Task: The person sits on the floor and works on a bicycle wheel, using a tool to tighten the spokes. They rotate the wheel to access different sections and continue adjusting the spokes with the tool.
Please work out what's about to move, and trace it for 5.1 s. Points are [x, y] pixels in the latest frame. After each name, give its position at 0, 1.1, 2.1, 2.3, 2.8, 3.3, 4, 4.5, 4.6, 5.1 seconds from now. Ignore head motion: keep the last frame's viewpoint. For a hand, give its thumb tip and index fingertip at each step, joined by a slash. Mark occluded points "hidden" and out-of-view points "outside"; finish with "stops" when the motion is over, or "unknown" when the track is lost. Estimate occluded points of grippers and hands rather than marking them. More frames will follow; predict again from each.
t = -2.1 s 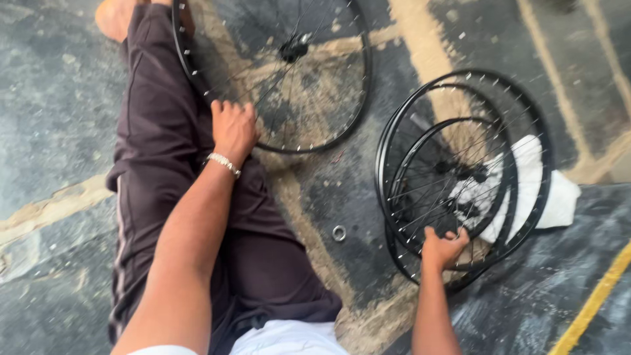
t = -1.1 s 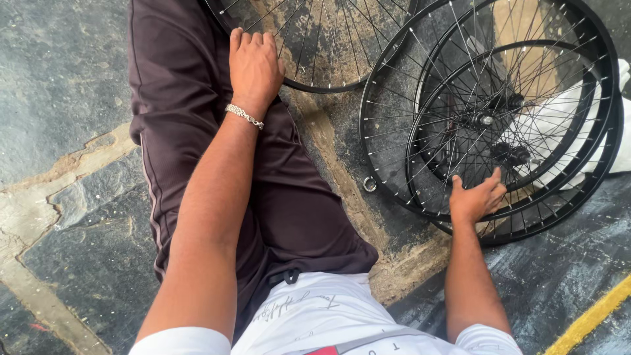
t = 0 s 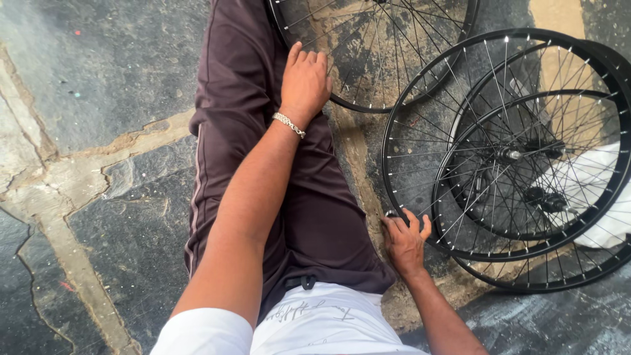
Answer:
black spoked bicycle wheel: [375, 15] [375, 15] outside outside hidden [341, 353] [261, 212] [259, 152] [258, 152] [269, 199]
silver ring-shaped spoke wrench: [390, 215] [387, 213] [392, 229] [395, 228] [397, 222] [387, 223] [374, 228] [362, 203] [349, 205] [344, 202]
left hand: [328, 76]/[321, 60] [317, 9]/outside [282, 1]/outside outside [290, 47]/[261, 53] [245, 237]/[216, 252] [253, 284]/[248, 272] [225, 247]/[165, 227] [263, 210]/[223, 149] [224, 185]/[188, 167]
right hand: [385, 226]/[384, 216] [378, 223]/[377, 212] [382, 231]/[379, 216] [385, 231]/[382, 216] [385, 212]/[385, 202] [380, 203]/[377, 196] [370, 204]/[371, 197] [359, 172]/[351, 162] [346, 173]/[340, 163] [340, 170]/[337, 165]

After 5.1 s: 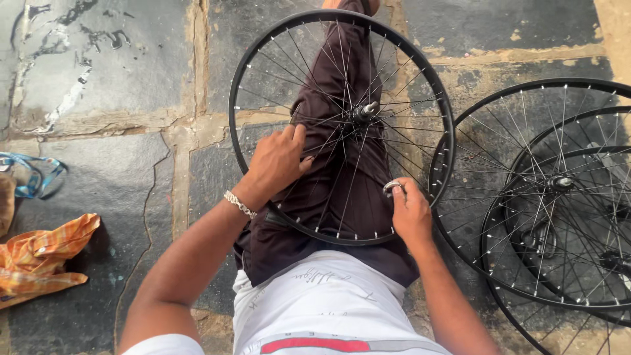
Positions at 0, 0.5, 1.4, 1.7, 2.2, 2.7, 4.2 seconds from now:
black spoked bicycle wheel: [347, 122] [358, 115] [384, 143] [383, 148] [381, 150] [375, 139] [367, 145]
silver ring-shaped spoke wrench: [391, 187] [418, 175] [453, 180] [446, 185] [444, 182] [448, 167] [507, 192]
left hand: [313, 162]/[298, 140] [318, 181]/[302, 144] [341, 228]/[326, 173] [340, 221]/[331, 176] [341, 223]/[325, 171] [332, 217]/[314, 172] [324, 214]/[316, 179]
right hand: [396, 186]/[395, 184] [424, 173]/[420, 169] [458, 177]/[454, 172] [450, 183]/[448, 178] [450, 179]/[446, 174] [455, 164]/[451, 160] [517, 193]/[504, 189]

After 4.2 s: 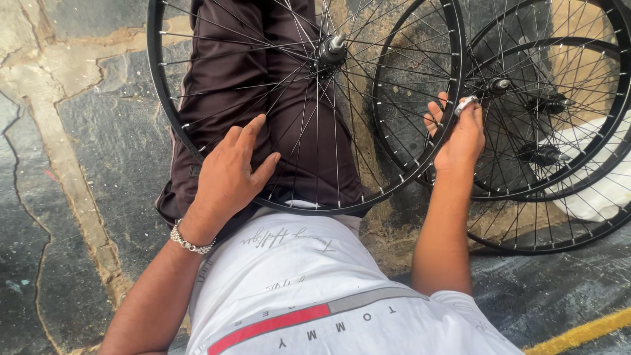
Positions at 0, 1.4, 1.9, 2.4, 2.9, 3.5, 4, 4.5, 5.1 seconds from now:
black spoked bicycle wheel: [317, 61] [257, 48] [263, 65] [274, 68] [279, 71] [296, 70] [310, 71] [310, 58] [296, 65]
silver ring-shaped spoke wrench: [465, 105] [385, 145] [383, 151] [388, 115] [375, 98] [358, 147] [351, 154] [321, 164] [328, 142]
left hand: [277, 158]/[261, 115] [193, 169]/[148, 146] [163, 147]/[123, 119] [131, 55]/[123, 23] [134, 103]/[115, 79] [140, 44]/[131, 22] [214, 119]/[178, 93] [137, 49]/[149, 49] [175, 140]/[156, 132]
right hand: [475, 104]/[463, 101] [390, 143]/[384, 143] [390, 152]/[382, 152] [394, 117]/[391, 111] [379, 94]/[375, 97] [358, 144]/[357, 145] [352, 155]/[352, 153] [320, 170]/[322, 162] [328, 150]/[330, 140]

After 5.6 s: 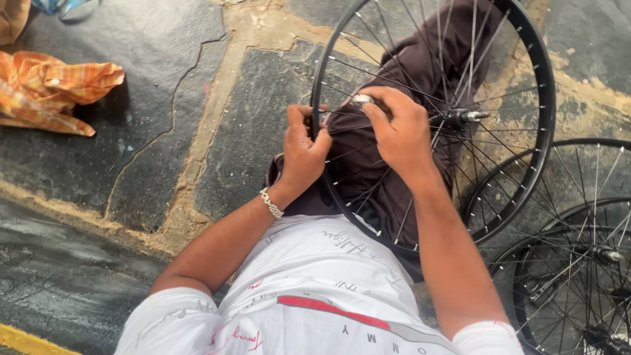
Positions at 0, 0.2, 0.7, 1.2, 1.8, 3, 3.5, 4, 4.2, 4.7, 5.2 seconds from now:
silver ring-shaped spoke wrench: [361, 101] [339, 100] [338, 100] [337, 100] [338, 99] [384, 87] [376, 82] [368, 92] [358, 99] [353, 103] [333, 112]
right hand: [368, 106]/[366, 94] [344, 95]/[340, 89] [342, 94]/[341, 92] [347, 96]/[340, 97] [349, 103]/[340, 94] [380, 79]/[377, 71] [391, 87]/[369, 66] [372, 79]/[359, 70] [360, 95]/[354, 77] [351, 98]/[346, 94] [339, 113]/[337, 102]

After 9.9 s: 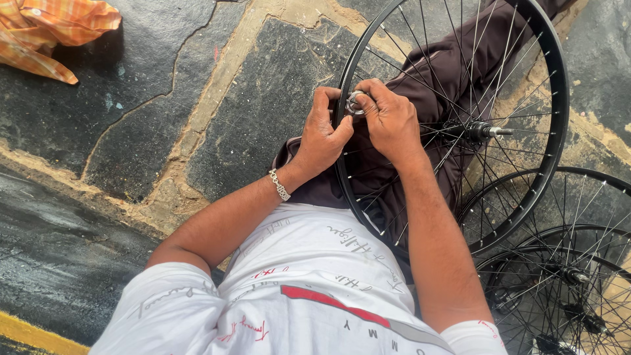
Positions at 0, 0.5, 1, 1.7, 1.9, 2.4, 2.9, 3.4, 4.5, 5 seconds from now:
black spoked bicycle wheel: [459, 128] [459, 128] [460, 128] [473, 131] [465, 127] [468, 131] stops
silver ring-shaped spoke wrench: [357, 103] [359, 99] [359, 103] [392, 47] [380, 66] [368, 81] stops
left hand: [349, 119]/[341, 99] [350, 120]/[342, 99] [348, 120]/[343, 100] [364, 93]/[355, 70] [354, 94]/[346, 76] [358, 97]/[349, 82] stops
right hand: [358, 93]/[358, 90] [356, 108]/[361, 94] [359, 108]/[366, 99] [394, 47]/[402, 50] [380, 73]/[389, 65] [375, 82]/[376, 73] [378, 76]/[376, 72] [378, 79]/[375, 72] [364, 98]/[372, 74] [365, 96]/[375, 75]

